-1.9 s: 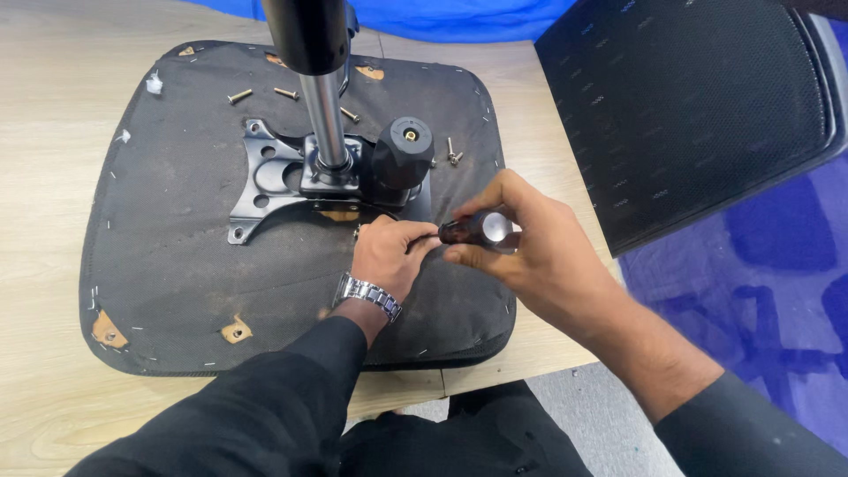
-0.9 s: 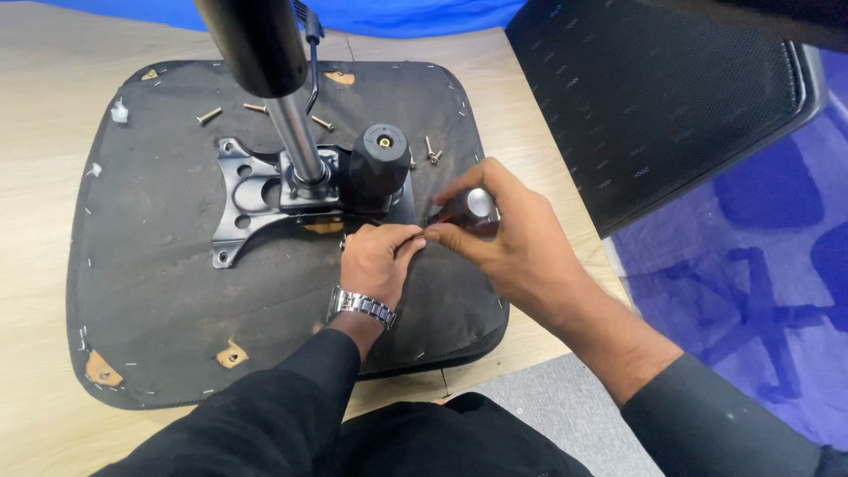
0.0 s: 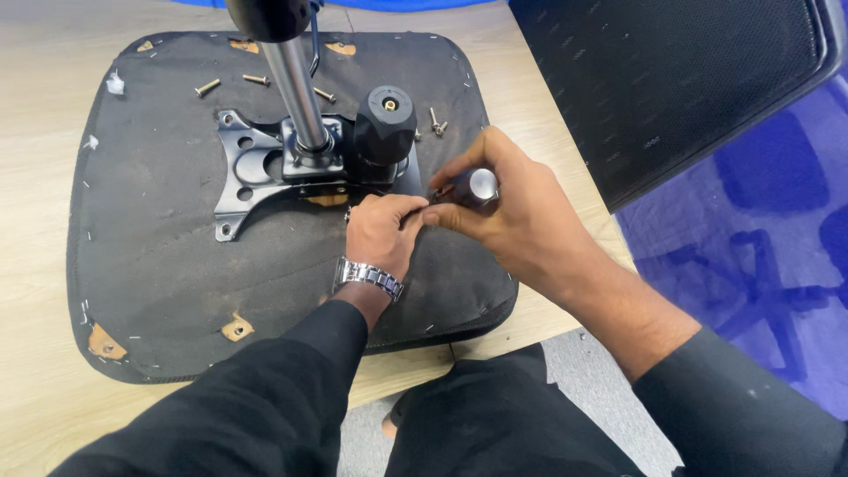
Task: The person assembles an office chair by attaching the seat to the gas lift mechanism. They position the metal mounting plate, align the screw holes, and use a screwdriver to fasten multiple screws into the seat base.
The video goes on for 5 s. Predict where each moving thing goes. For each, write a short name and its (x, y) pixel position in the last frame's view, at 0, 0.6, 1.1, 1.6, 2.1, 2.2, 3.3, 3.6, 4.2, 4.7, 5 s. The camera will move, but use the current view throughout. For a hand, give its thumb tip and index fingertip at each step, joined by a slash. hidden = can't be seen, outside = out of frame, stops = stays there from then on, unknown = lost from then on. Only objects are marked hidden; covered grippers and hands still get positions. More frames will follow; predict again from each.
screwdriver with dark red handle and silver cap: (458, 192) (459, 175) (458, 175) (461, 179) (457, 177) (460, 182) (451, 175) (457, 185) (459, 178) stops
right hand: (433, 217)/(446, 180) (438, 198)/(441, 167) (439, 195)/(441, 168) (441, 202)/(439, 172) (439, 206)/(435, 178) (436, 207)/(441, 175) (434, 204)/(431, 166) (429, 213)/(440, 176) (442, 203)/(443, 172) (443, 204)/(438, 155) (429, 206)/(446, 164)

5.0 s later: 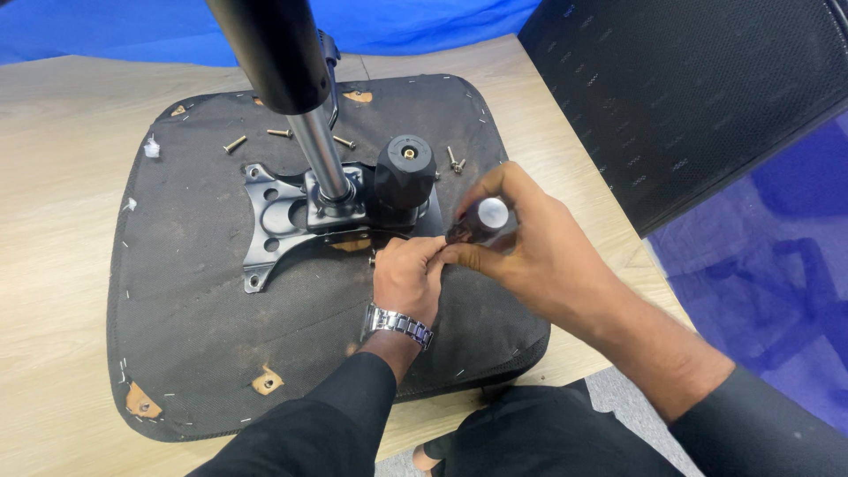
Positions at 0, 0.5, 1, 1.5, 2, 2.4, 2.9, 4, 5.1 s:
screwdriver with dark red handle and silver cap: (472, 227) (471, 221) (466, 220) (455, 227) (473, 224) (477, 221) (472, 216) (482, 225) (472, 217)
right hand: (449, 255)/(463, 212) (450, 252)/(461, 203) (452, 247)/(453, 209) (448, 254)/(444, 217) (452, 253)/(452, 216) (461, 245)/(464, 218) (460, 239)/(461, 207) (446, 252)/(471, 211) (459, 244)/(463, 200)

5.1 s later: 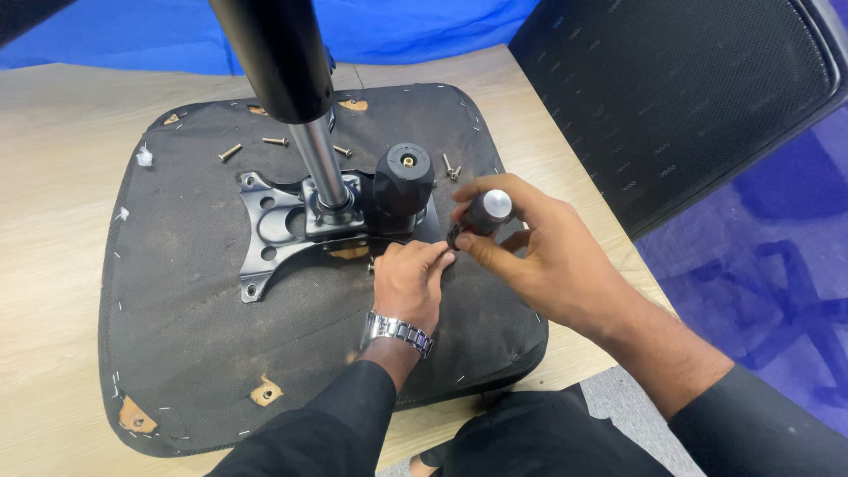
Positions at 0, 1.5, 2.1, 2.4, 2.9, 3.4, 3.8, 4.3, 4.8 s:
right hand: (460, 250)/(463, 206) (457, 237)/(483, 203) (459, 242)/(466, 205) (453, 249)/(465, 214) (454, 244)/(462, 204) (458, 237)/(470, 205) (450, 245)/(461, 212) (452, 239)/(472, 211) (453, 244)/(475, 209)

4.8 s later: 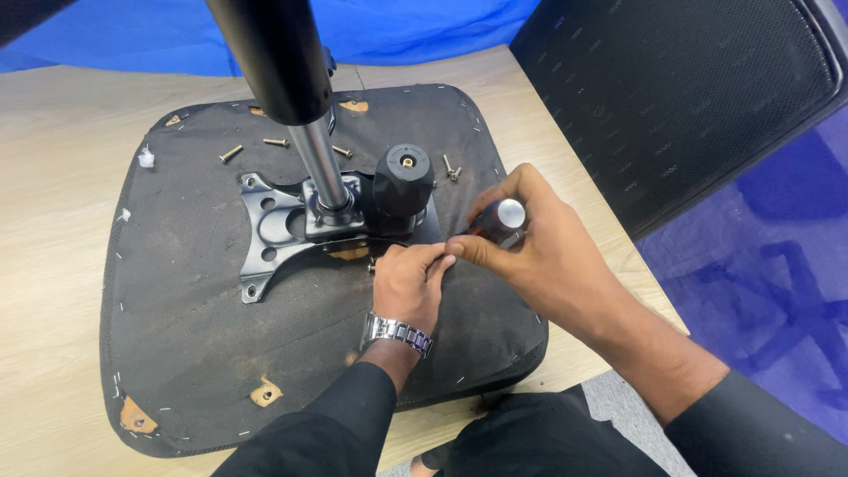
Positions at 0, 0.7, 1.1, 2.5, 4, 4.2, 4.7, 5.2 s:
screwdriver with dark red handle and silver cap: (485, 227) (477, 228) (478, 223) (470, 236) (483, 222) (488, 225) (484, 224) (480, 231)

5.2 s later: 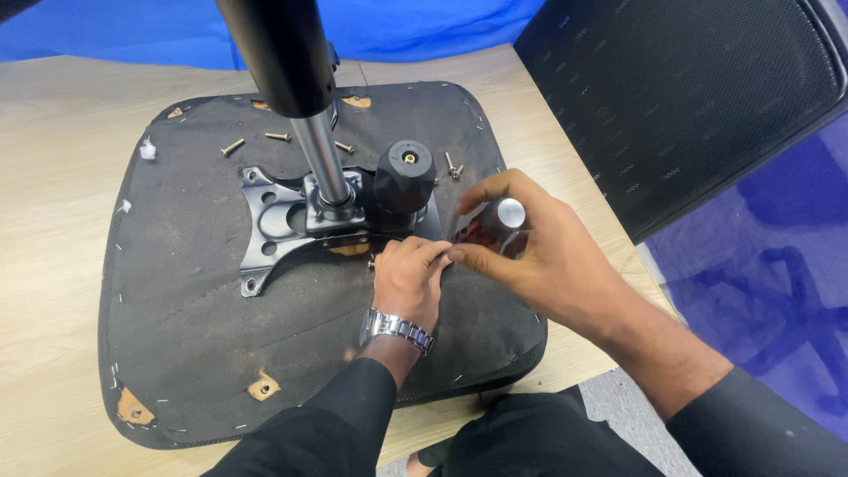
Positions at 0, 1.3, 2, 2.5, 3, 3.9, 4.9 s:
screwdriver with dark red handle and silver cap: (484, 228) (494, 220) (486, 215) (498, 220) (497, 222) (500, 215) (485, 213)
right hand: (455, 255)/(469, 214) (464, 242)/(484, 210) (468, 237)/(488, 207) (468, 237)/(487, 210) (469, 237)/(492, 207) (477, 228)/(492, 202) (478, 230)/(481, 199)

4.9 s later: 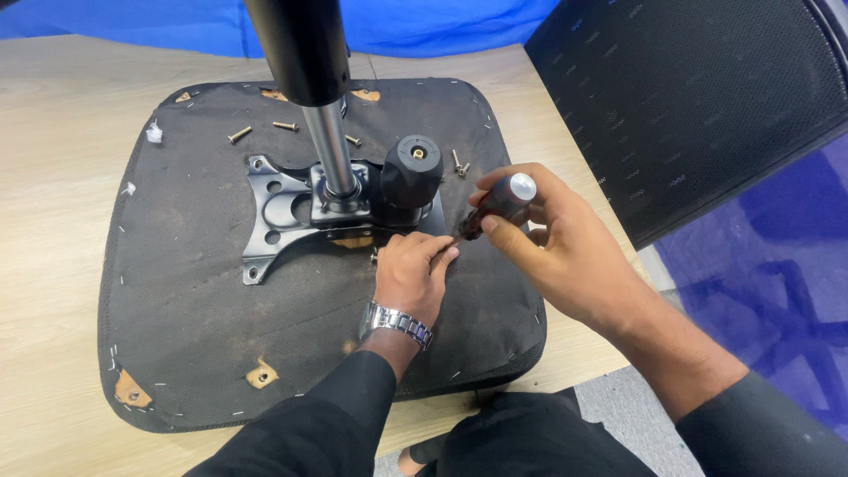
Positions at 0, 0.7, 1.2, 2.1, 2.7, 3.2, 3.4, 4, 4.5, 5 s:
right hand: (483, 225)/(487, 193) (487, 227)/(492, 182) (475, 230)/(480, 192) (473, 231)/(486, 200) (477, 224)/(505, 198) (473, 227)/(501, 201) (473, 231)/(483, 201) (462, 242)/(485, 211) (467, 239)/(489, 207) (471, 244)/(480, 205)

